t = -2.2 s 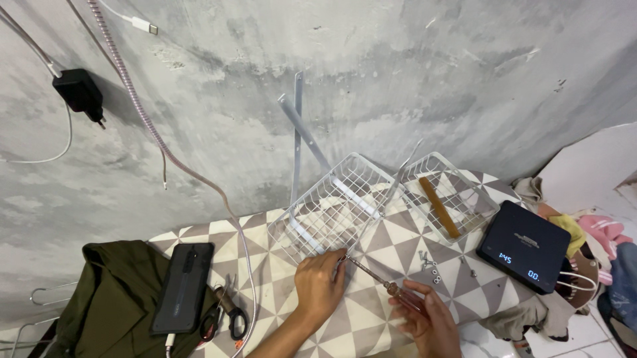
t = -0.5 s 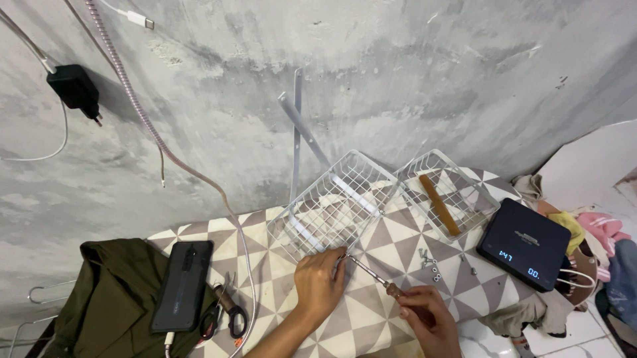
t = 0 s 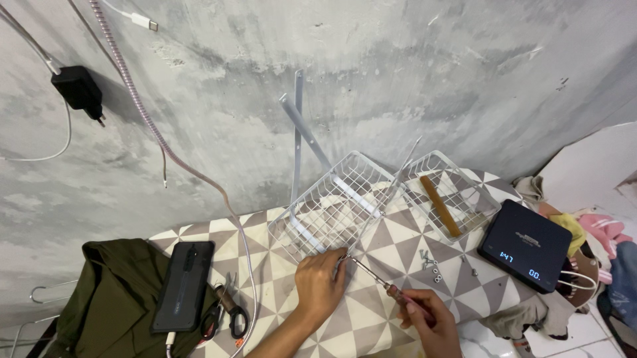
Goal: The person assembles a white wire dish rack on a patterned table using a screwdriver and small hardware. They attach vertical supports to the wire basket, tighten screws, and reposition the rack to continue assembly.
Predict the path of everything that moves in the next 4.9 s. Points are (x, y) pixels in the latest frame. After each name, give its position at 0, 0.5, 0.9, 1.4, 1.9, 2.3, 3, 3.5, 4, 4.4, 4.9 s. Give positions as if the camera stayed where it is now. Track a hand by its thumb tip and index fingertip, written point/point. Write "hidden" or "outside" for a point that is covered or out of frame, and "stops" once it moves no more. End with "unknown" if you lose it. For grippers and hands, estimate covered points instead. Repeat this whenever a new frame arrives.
red-handled screwdriver: (392, 290) (392, 292) (383, 290) (403, 316) stops
small silver screw: (348, 257) (348, 257) (348, 257) (350, 259) (348, 256) (349, 260) (355, 264) (355, 263) (364, 264) hidden hidden
left hand: (343, 262)/(344, 252) (343, 263)/(344, 251) (344, 263)/(344, 249) (345, 264)/(345, 252) (344, 259)/(345, 251) (345, 258)/(344, 251) (343, 261)/(343, 255) (343, 260)/(341, 253) (331, 249)/(329, 244) (338, 258)/(334, 257) (335, 259)/(332, 255)
right hand: (409, 306)/(404, 296) (406, 311)/(405, 301) (396, 310)/(392, 295) (356, 266)/(359, 257) (348, 259)/(353, 253) (351, 262)/(357, 258) (356, 267)/(361, 263) (356, 265)/(361, 263) (363, 264)/(368, 261) (349, 263)/(351, 255) (342, 258)/(346, 251)

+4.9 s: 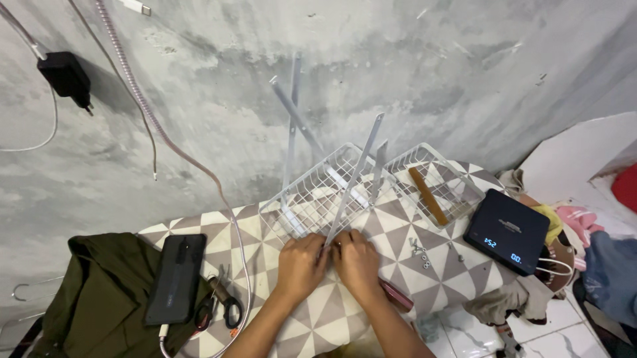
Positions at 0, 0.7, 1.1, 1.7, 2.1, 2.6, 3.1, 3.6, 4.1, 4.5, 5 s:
red-handled screwdriver: (389, 292) (389, 292) (389, 292) (392, 281) (396, 278) (427, 258) (419, 245) (410, 244) (417, 236) (408, 242) (416, 237)
small silver screw: hidden (357, 239) (424, 252) hidden hidden hidden hidden hidden hidden hidden hidden
left hand: (327, 249)/(324, 245) (326, 252)/(323, 244) (333, 255)/(326, 242) (368, 245)/(362, 211) (371, 208)/(365, 204) (369, 203)/(367, 207) (369, 205)/(367, 210) (369, 205)/(365, 215) stops
right hand: (333, 249)/(337, 242) (355, 242)/(358, 234) (425, 256)/(429, 250) (385, 293)/(393, 272) (383, 295)/(387, 282) (410, 274)/(413, 263) (402, 264)/(408, 253) (406, 263)/(401, 255) (398, 267)/(400, 253) (410, 266)/(406, 261) (401, 271)/(405, 260)

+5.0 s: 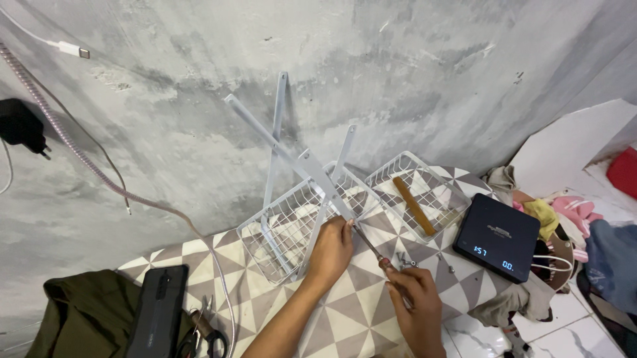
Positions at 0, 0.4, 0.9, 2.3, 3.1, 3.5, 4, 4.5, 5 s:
right hand: (389, 285)/(392, 274) (398, 280)/(397, 274) (402, 277)/(401, 267) (409, 273)/(402, 271) (402, 278)/(403, 273) (396, 274)/(399, 264) (400, 280)/(405, 265) (396, 283)/(398, 275) (407, 277)/(403, 273)

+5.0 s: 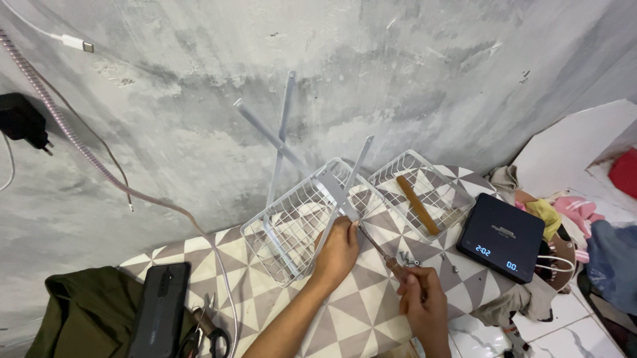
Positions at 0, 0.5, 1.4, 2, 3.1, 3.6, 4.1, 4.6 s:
right hand: (410, 277)/(406, 273) (419, 274)/(413, 266) (403, 283)/(404, 273) (406, 277)/(402, 271) (415, 279)/(417, 263) (406, 284)/(408, 268) (401, 285)/(400, 273) (402, 288)/(401, 275)

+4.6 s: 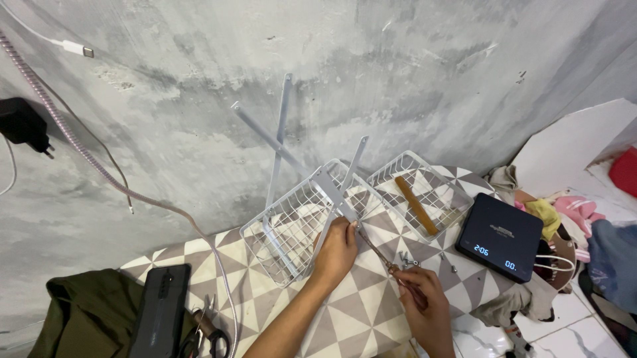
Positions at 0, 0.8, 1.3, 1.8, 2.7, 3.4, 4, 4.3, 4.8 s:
red-handled screwdriver: (392, 268) (366, 296) stops
left hand: (354, 223)/(352, 231) (354, 224)/(352, 225) (355, 225)/(353, 229) (354, 226)/(353, 229) (354, 227)/(354, 227) (355, 226)/(355, 228) (357, 231)/(355, 220) (359, 231)/(355, 217) (356, 243)/(350, 230)
right hand: (401, 288)/(399, 275) (367, 237)/(372, 232) (358, 228)/(364, 227) (358, 229)/(363, 224) (361, 232)/(365, 226) (361, 232)/(364, 226) (363, 231)/(368, 227) (365, 228)/(371, 226) (367, 226)/(373, 224)

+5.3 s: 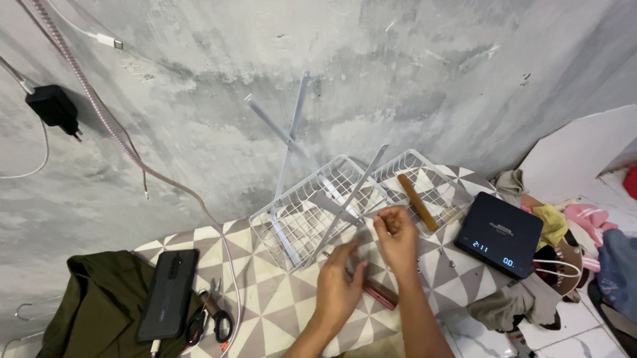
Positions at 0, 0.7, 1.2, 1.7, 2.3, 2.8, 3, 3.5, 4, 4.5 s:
white wire rack basket with crossed metal supports: (317, 212) (317, 212) (317, 212) (317, 212) (323, 213) (323, 219) (326, 219) (335, 218) (339, 224) (339, 223)
red-handled screwdriver: (370, 287) (370, 287) (370, 287) (368, 278) (384, 294) (397, 286) (403, 281) (413, 274) (422, 268) (415, 286)
small silver screw: (372, 217) (416, 258) hidden hidden hidden hidden hidden hidden hidden hidden
left hand: (363, 262)/(356, 240) (413, 260)/(412, 257) (386, 281)/(384, 281) (288, 221)/(285, 212) (291, 197)/(294, 199) (287, 208)/(292, 207) (293, 209)/(295, 210) (300, 217)/(300, 220) (312, 235)/(302, 234) (297, 212)/(293, 190)
right hand: (375, 218)/(381, 215) (419, 258)/(420, 256) (386, 290)/(388, 281) (368, 289)/(371, 273) (394, 302)/(393, 293) (408, 291)/(403, 285) (414, 285)/(407, 280) (423, 280)/(414, 274) (428, 275)/(421, 261) (392, 291)/(400, 274)

